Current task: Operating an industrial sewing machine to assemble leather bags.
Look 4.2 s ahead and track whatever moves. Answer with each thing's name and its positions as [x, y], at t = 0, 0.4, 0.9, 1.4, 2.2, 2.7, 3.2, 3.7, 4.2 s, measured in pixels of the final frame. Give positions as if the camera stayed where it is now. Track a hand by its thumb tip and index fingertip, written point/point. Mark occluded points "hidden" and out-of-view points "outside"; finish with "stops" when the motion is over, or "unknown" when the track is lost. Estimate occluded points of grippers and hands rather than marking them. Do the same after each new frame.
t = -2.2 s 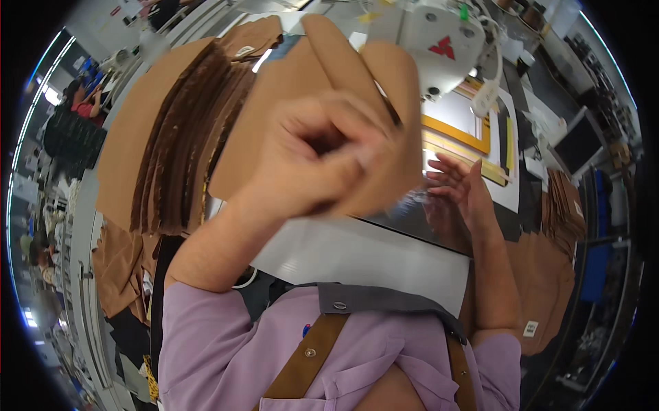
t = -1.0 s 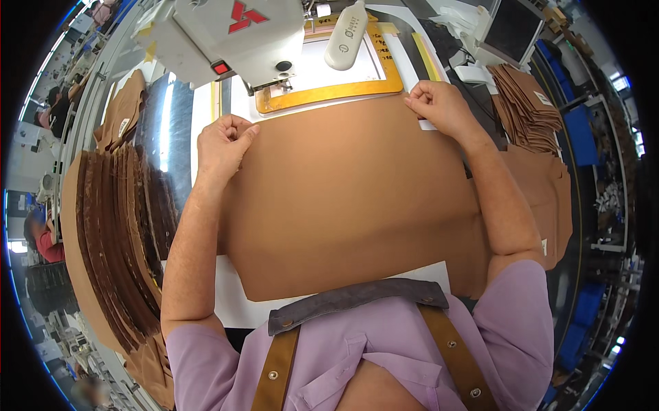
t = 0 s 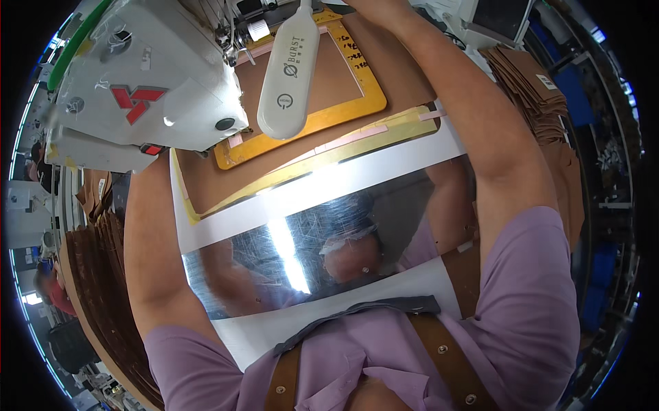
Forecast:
large brown fabric panel: [314, 103] [297, 100] [295, 106] [294, 108] [318, 96] [295, 99] [300, 97] [312, 139] [312, 139]
left hand: [185, 94]/[175, 93] [228, 188]/[201, 162] [232, 203]/[201, 169] [241, 222]/[205, 180] [227, 224]/[204, 184] [229, 222]/[202, 184] [231, 222]/[199, 180] [199, 217]/[185, 194] [201, 214]/[191, 194]
right hand: outside [422, 106]/[420, 72] [429, 121]/[423, 84] [425, 148]/[422, 103] [421, 149]/[432, 108] [430, 146]/[433, 106] [433, 144]/[437, 107] [497, 90]/[503, 72] [530, 91]/[533, 90]

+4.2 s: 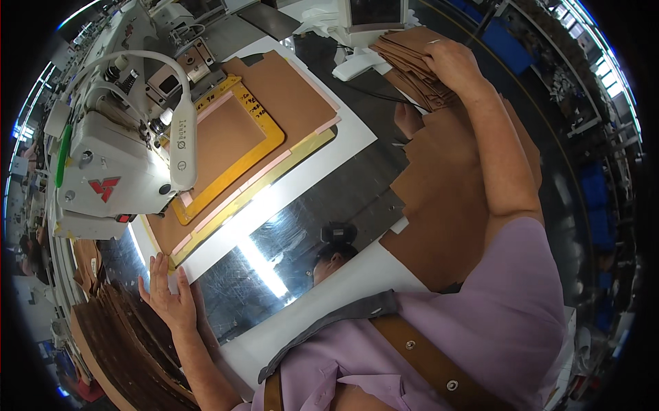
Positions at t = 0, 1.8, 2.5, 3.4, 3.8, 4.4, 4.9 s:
small brown pocket piece with white label: [424, 43] [246, 158] [225, 145] [218, 147] [217, 150] [212, 154] [210, 158]
left hand: [177, 271]/[165, 257] [162, 188]/[160, 182] [163, 178]/[163, 169] [179, 168]/[181, 156] [184, 169]/[180, 151] [168, 150]/[160, 147] [173, 157]/[173, 149]
right hand: [425, 60]/[429, 58] [200, 146]/[203, 140] [237, 103]/[244, 98] [217, 109]/[225, 104] [216, 148]/[229, 125] [218, 144]/[229, 120] [213, 155]/[226, 130]

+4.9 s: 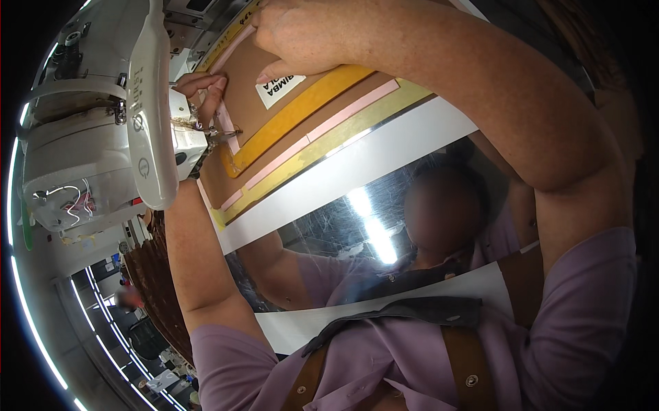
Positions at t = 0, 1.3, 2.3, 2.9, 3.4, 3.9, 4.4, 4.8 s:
small brown pocket piece with white label: [270, 80] [275, 93] [302, 80] [297, 78] [282, 88] [296, 78] [307, 69] [299, 72]
left hand: [221, 84]/[219, 73] [234, 120]/[235, 99] [267, 162]/[252, 131] [271, 163]/[250, 133] [330, 152]/[269, 120] [334, 148]/[276, 117] [325, 146]/[260, 111] [320, 143]/[267, 112]
right hand: [270, 78]/[291, 41] [243, 91]/[243, 74] [243, 99]/[225, 75] [248, 98]/[228, 74] [257, 119]/[217, 97] [258, 97]/[222, 77] [270, 105]/[251, 58] [268, 95]/[243, 69]

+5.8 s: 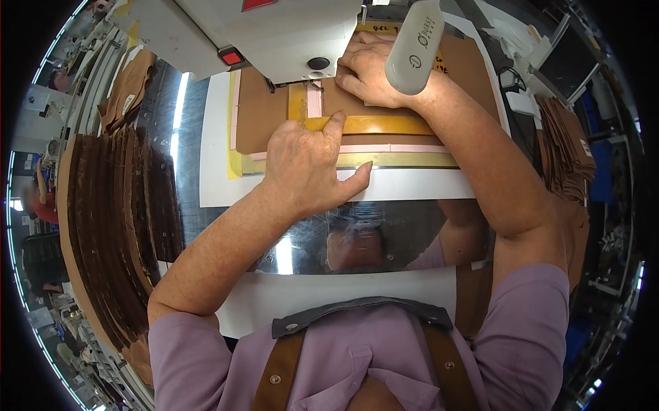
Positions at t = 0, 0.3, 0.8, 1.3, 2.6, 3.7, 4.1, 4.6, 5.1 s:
large brown fabric panel: [355, 108] [362, 123] [365, 144] [375, 154] [386, 142] [383, 141] [362, 137] [365, 139] [369, 145]
small brown pocket piece with white label: [366, 92] [371, 100] [371, 126] [377, 139] [378, 141] [362, 140] [339, 139] [331, 142] [327, 143]
left hand: [360, 168]/[339, 122] [365, 190]/[342, 132] [361, 226]/[345, 169] [356, 210]/[354, 169] [352, 161]/[354, 112] [334, 160]/[335, 111] [304, 160]/[307, 113] [292, 160]/[292, 115] [337, 143]/[345, 106]
right hand: [345, 78]/[347, 69] [352, 96]/[346, 71] [350, 125]/[337, 92] [347, 145]/[338, 106] [381, 147]/[393, 107] [363, 137]/[380, 90] [367, 144]/[380, 104] [381, 147]/[384, 105] [376, 147]/[378, 108]

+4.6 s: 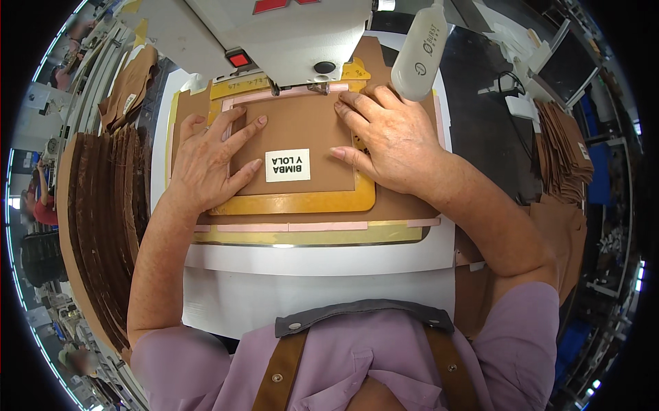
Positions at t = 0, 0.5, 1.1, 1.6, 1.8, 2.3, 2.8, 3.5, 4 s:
large brown fabric panel: [293, 139] [292, 143] [290, 156] [283, 159] [284, 156] [274, 142] [270, 109] [265, 91] [257, 91]
small brown pocket piece with white label: [290, 144] [285, 145] [272, 150] [264, 149] [263, 146] [253, 136] [249, 109] [248, 89] [239, 86]
left hand: [254, 162]/[257, 120] [296, 145]/[303, 108] [316, 154]/[323, 105] [312, 163]/[314, 135] [310, 163]/[313, 133] [295, 159]/[307, 115] [279, 165]/[290, 134] [273, 118]/[282, 92] [206, 112]/[202, 98]
right hand: [339, 148]/[345, 106] [333, 148]/[338, 109] [339, 221]/[341, 191] [338, 209]/[336, 189] [339, 201]/[330, 186] [325, 196]/[317, 168] [314, 160]/[304, 132] [313, 109]/[316, 87] [308, 116]/[310, 80]

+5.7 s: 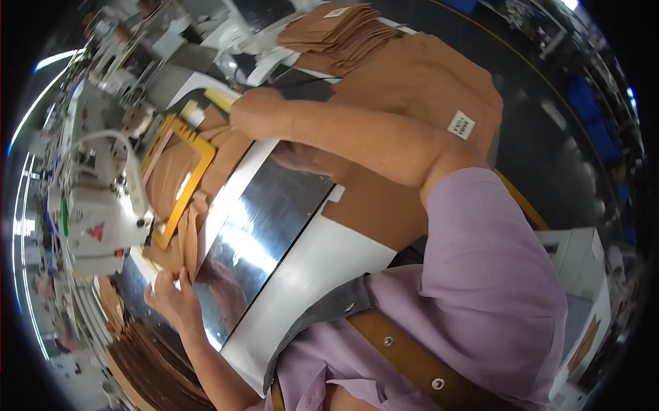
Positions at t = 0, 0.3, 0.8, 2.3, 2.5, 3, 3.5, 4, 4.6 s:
large brown fabric panel: [196, 180] [225, 186] [415, 137] [404, 127] stops
small brown pocket piece with white label: [180, 170] [207, 178] [434, 113] [419, 130] stops
thin white strip: hidden hidden hidden [217, 173] [210, 192] [204, 196] [204, 192] [204, 193] [210, 190]
left hand: [183, 269]/[180, 276] [198, 285]/[196, 290] [396, 270]/[390, 257] [215, 199]/[218, 201] [201, 228]/[203, 236] [236, 229]/[204, 214] [228, 222]/[193, 210] [226, 215]/[191, 214] [228, 215]/[189, 216]
right hand: [241, 127]/[247, 124] [277, 90]/[280, 88] [496, 30]/[490, 19] [220, 192]/[218, 185] [230, 203]/[217, 185] [235, 210]/[217, 177] [234, 207]/[220, 166] [233, 206]/[222, 163] [234, 200]/[229, 151]

